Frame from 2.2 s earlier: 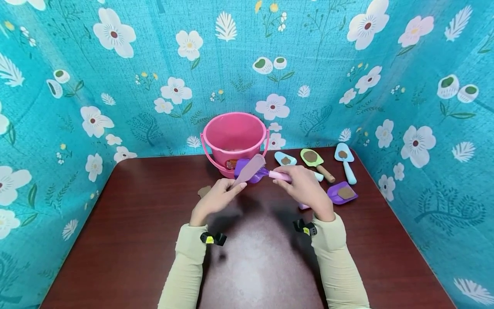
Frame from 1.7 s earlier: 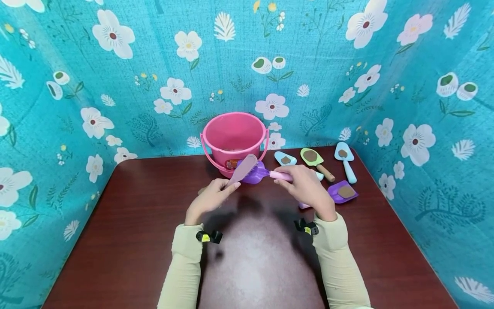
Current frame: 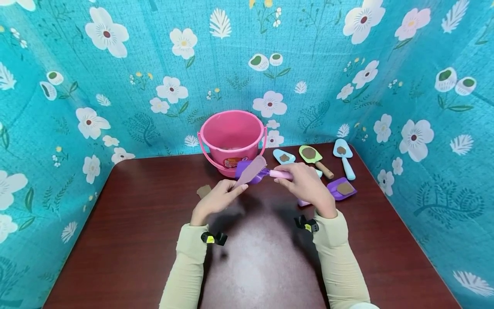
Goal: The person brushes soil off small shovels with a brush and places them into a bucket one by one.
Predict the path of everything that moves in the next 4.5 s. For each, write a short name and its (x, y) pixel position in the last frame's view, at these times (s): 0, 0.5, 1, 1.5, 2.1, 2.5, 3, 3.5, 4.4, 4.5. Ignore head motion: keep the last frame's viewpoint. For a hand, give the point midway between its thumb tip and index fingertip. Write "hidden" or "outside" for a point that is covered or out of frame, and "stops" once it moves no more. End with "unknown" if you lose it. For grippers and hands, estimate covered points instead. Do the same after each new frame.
mauve cleaning brush: (247, 174) (238, 172) (230, 170) (244, 170) (233, 170) (223, 167) (244, 172) (231, 170) (201, 162) (203, 162)
purple shovel with pink handle: (266, 172) (269, 171) (270, 169) (267, 170) (270, 170) (269, 169) (265, 172) (268, 171) (249, 117) (243, 118)
left hand: (246, 194) (236, 191) (231, 188) (242, 191) (233, 188) (227, 185) (241, 192) (231, 188) (207, 180) (209, 180)
right hand: (277, 177) (281, 175) (283, 174) (280, 175) (283, 174) (282, 173) (278, 175) (281, 174) (260, 123) (253, 124)

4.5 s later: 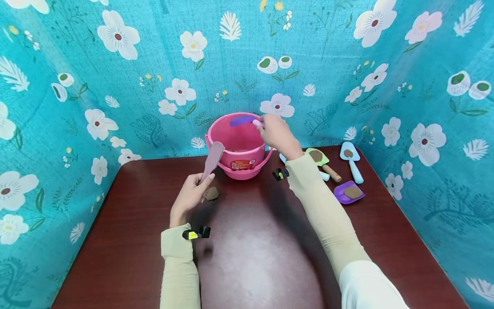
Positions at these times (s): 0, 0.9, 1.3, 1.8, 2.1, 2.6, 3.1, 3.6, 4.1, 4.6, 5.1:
mauve cleaning brush: (211, 164) (217, 166) (218, 165) (221, 166) (224, 166) (225, 166) (228, 167) (234, 169) (253, 175) (258, 182) (250, 181)
purple shovel with pink handle: (252, 121) (244, 144) stops
light blue shovel: (287, 161) (287, 161) (287, 161) (287, 161) (287, 161) (301, 167) (300, 166) (291, 183) (276, 180) stops
brown soil patch: (292, 160) (292, 160) (292, 160) (292, 160) (292, 160) (292, 160) (290, 160) (281, 180) hidden hidden hidden
left hand: (217, 182) (224, 182) (224, 182) (227, 182) (229, 182) (231, 183) (232, 184) (236, 186) (249, 194) (255, 200) (247, 199)
right hand: (261, 127) (251, 140) (249, 145) (263, 113) (310, 137) (315, 172) (313, 172) (307, 185) (288, 187) stops

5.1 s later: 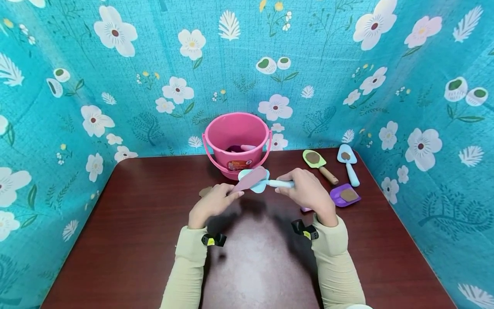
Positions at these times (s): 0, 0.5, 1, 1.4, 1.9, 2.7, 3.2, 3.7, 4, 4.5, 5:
mauve cleaning brush: (245, 182) (240, 181) (233, 178) (228, 173) (251, 180) (232, 174) (246, 176) (242, 177) (231, 173) (253, 178) (239, 174)
left hand: (242, 199) (236, 198) (229, 195) (227, 192) (248, 198) (231, 193) (243, 195) (241, 194) (230, 191) (249, 197) (237, 193)

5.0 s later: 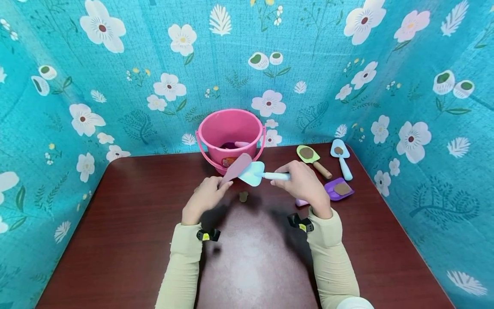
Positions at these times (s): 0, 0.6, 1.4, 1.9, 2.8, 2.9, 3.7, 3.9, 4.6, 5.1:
mauve cleaning brush: (233, 171) (245, 173) (228, 169) (246, 175) (249, 175) (249, 174) (218, 168) (214, 166) (216, 162) (240, 169)
left hand: (232, 190) (241, 193) (228, 188) (245, 193) (244, 194) (246, 195) (219, 186) (217, 185) (220, 183) (237, 189)

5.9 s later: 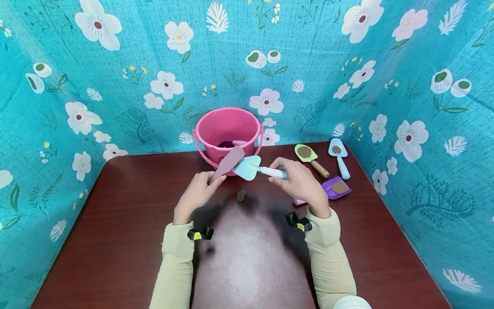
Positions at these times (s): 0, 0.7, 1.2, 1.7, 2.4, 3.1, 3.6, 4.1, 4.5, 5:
mauve cleaning brush: (225, 165) (226, 164) (239, 166) (237, 167) (229, 163) (230, 163) (232, 162) (234, 164) (224, 161) (235, 164)
left hand: (226, 183) (228, 181) (236, 188) (234, 187) (230, 186) (233, 184) (232, 184) (235, 185) (227, 181) (235, 186)

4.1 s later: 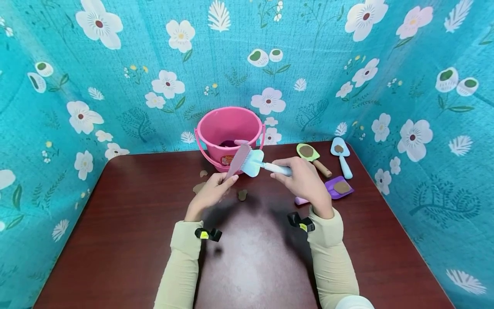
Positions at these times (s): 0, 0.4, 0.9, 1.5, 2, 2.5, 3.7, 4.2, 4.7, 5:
mauve cleaning brush: (236, 164) (225, 160) (237, 163) (221, 159) (235, 164) (235, 164) (229, 160) (236, 162) (227, 161) (225, 160)
left hand: (236, 185) (229, 181) (236, 185) (224, 179) (233, 186) (235, 185) (230, 182) (235, 185) (229, 182) (227, 181)

